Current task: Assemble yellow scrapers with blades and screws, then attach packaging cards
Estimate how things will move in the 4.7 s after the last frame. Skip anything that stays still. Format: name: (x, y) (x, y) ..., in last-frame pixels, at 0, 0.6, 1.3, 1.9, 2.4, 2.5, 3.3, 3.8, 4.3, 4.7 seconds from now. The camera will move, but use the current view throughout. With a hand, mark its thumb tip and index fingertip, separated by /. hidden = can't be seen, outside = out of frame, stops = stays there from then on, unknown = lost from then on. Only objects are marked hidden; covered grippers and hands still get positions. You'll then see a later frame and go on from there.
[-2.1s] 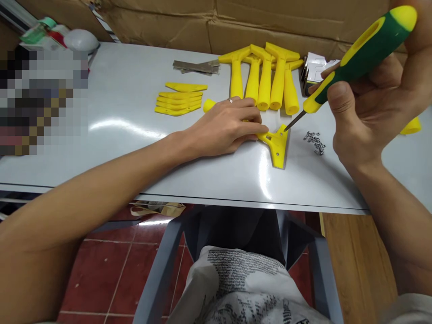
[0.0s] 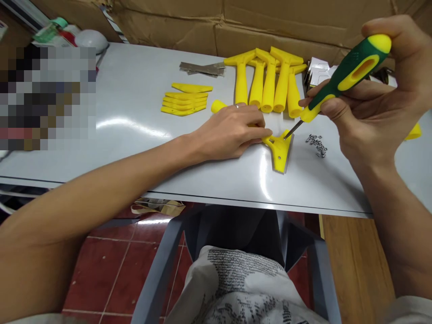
green and yellow screwdriver: (336, 86) (338, 85) (346, 83) (335, 86) (339, 86) (340, 88) (338, 129) (342, 132) stops
yellow scraper with blade: (255, 135) (254, 142) (255, 131) (254, 130) (254, 137) (255, 139) (263, 44) (214, 23) outside (222, 8)
black and white packaging card: hidden hidden hidden hidden hidden hidden hidden (327, 78) (315, 85) (291, 90)
left hand: (261, 136)/(271, 137) (264, 145)/(266, 143) (259, 133)/(267, 136) (256, 130)/(268, 137) (262, 141)/(266, 142) (263, 143)/(265, 142) (254, 89)/(274, 58) (224, 27)/(234, 37) (212, 17)/(219, 17) (217, 20)/(217, 22)
right hand: (316, 89)/outside (308, 102)/(359, 25) (330, 99)/(391, 12) (323, 104)/(364, 25) (318, 90)/(352, 31) (317, 93)/(353, 30) (322, 124)/(323, 109) (312, 94)/(319, 85) (313, 71)/(329, 51) (298, 84)/(301, 81)

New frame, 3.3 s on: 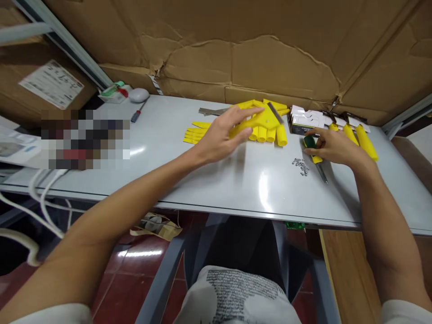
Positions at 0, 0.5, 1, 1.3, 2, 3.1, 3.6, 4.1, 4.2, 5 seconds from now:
green and yellow screwdriver: (315, 155) (324, 154) stops
yellow scraper with blade: (255, 121) (233, 109) (234, 102) (237, 104) (270, 141) (416, 104) (390, 133) (379, 145) (376, 144) (373, 143)
black and white packaging card: hidden (304, 118) (291, 128) (275, 132) (258, 123) (391, 73) (374, 103) (363, 122) stops
left hand: (251, 132)/(263, 114) (234, 101)/(239, 101) (228, 95)/(231, 95) (230, 98)/(230, 97) (264, 143)/(256, 140) (250, 123)/(247, 108) (247, 131)/(246, 116) (231, 111)/(231, 103) (222, 105)/(220, 98) (213, 119)/(219, 115)
right hand: (305, 151)/(305, 139) (295, 129)/(300, 123) (287, 123)/(298, 108) (278, 130)/(283, 125) (272, 137)/(271, 130) (379, 103)/(389, 84) unknown

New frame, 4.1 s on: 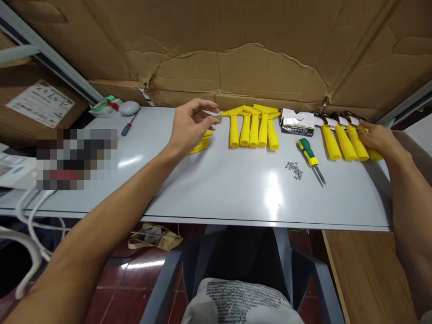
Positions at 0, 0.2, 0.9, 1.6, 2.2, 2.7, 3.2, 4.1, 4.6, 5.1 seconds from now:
yellow scraper handle: (234, 127) (234, 127) (234, 127) (221, 128) (228, 126) (254, 105) (279, 116) (254, 160) (235, 179) (228, 178)
left hand: (219, 118)/(218, 110) (210, 112)/(207, 106) (204, 126)/(210, 122) (232, 139)/(237, 122) (233, 126)/(239, 122) (243, 149)/(258, 145) unknown

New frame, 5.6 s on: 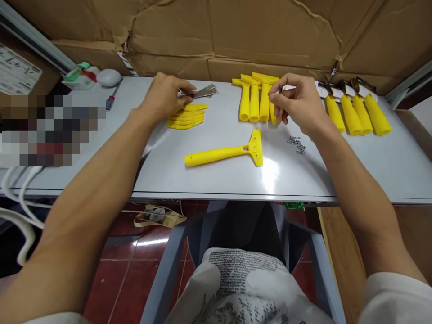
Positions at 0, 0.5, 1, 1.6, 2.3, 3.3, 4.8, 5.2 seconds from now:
yellow scraper handle: (227, 153) (227, 153) (227, 153) (227, 153) (227, 153) (228, 153) (233, 145) (233, 146)
flat metal blade: (201, 92) (207, 82) (250, 102) (252, 110) (252, 114) (255, 106) (260, 138) (260, 144)
left hand: (203, 103)/(198, 94) (213, 95)/(204, 84) (248, 122)/(243, 116) (252, 125)/(251, 127) (259, 137)/(244, 134) (257, 147)/(250, 128) (242, 144)/(246, 138) (243, 148)/(245, 143)
right hand: (260, 98)/(272, 97) (259, 89)/(271, 89) (253, 94)/(263, 99) (244, 103)/(260, 109) (239, 111)/(257, 112) (244, 100)/(262, 103) (254, 133)/(263, 131) (256, 139)/(268, 139)

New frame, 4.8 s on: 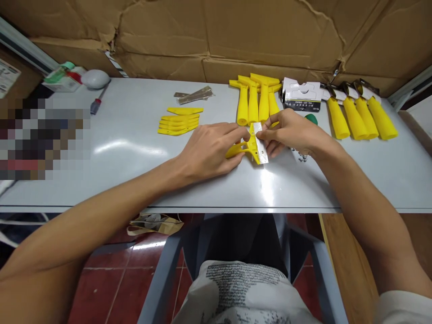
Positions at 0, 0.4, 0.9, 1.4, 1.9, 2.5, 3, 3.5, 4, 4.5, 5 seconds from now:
yellow scraper handle: (231, 151) (231, 152) (222, 155) (222, 155) (222, 155) (225, 153) (227, 153) (228, 154) (227, 147) (222, 129) (230, 134)
flat metal blade: (261, 144) (261, 150) (260, 151) (259, 153) (259, 153) hidden hidden (262, 151) (262, 141) (246, 119) (252, 126)
yellow plastic clamp plate: (184, 111) (184, 111) (188, 110) (207, 117) (240, 129) (259, 147) (254, 150) (254, 151) (255, 140) (236, 118) (242, 126)
left hand: (241, 150)/(245, 143) (242, 154)/(244, 148) (201, 103)/(194, 103) unknown
right hand: (253, 137)/(263, 135) (256, 143)/(268, 144) (257, 141)/(268, 143) (262, 104)/(279, 112) (232, 123)/(246, 125) (257, 148)/(262, 125) (252, 151)/(258, 129) (255, 147)/(262, 130) (249, 142)/(261, 114) (237, 133)/(250, 130) (246, 138)/(255, 140)

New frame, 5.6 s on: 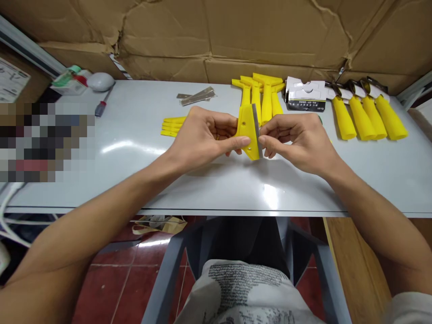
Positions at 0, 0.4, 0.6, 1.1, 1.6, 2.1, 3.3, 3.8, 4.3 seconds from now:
yellow scraper handle: (242, 137) (240, 138) (243, 136) (239, 136) (225, 135) (223, 139) (221, 140) (222, 141) (229, 135)
flat metal blade: (257, 131) (258, 132) (261, 128) (266, 138) (265, 126) (272, 148) (273, 152) (274, 154) (264, 123)
yellow plastic clamp plate: (248, 131) (250, 133) (252, 129) (258, 137) (258, 127) (265, 148) (265, 151) (266, 154) (256, 124)
small metal screw: hidden hidden hidden hidden (294, 143) (289, 125) hidden hidden (273, 168)
left hand: (265, 142)/(252, 140) (264, 147)/(252, 145) (267, 142)/(251, 145) (256, 145)/(250, 149) (249, 136)/(252, 131) (254, 151)/(256, 152) (253, 162)/(251, 166) (251, 160)/(250, 164) (251, 128)/(250, 130)
right hand: (251, 143)/(261, 145) (245, 147)/(258, 143) (246, 146)/(261, 142) (301, 122)/(303, 125) (297, 141)/(293, 145) (290, 128)/(288, 128) (266, 155)/(274, 157) (266, 155)/(280, 157) (273, 169)/(275, 169)

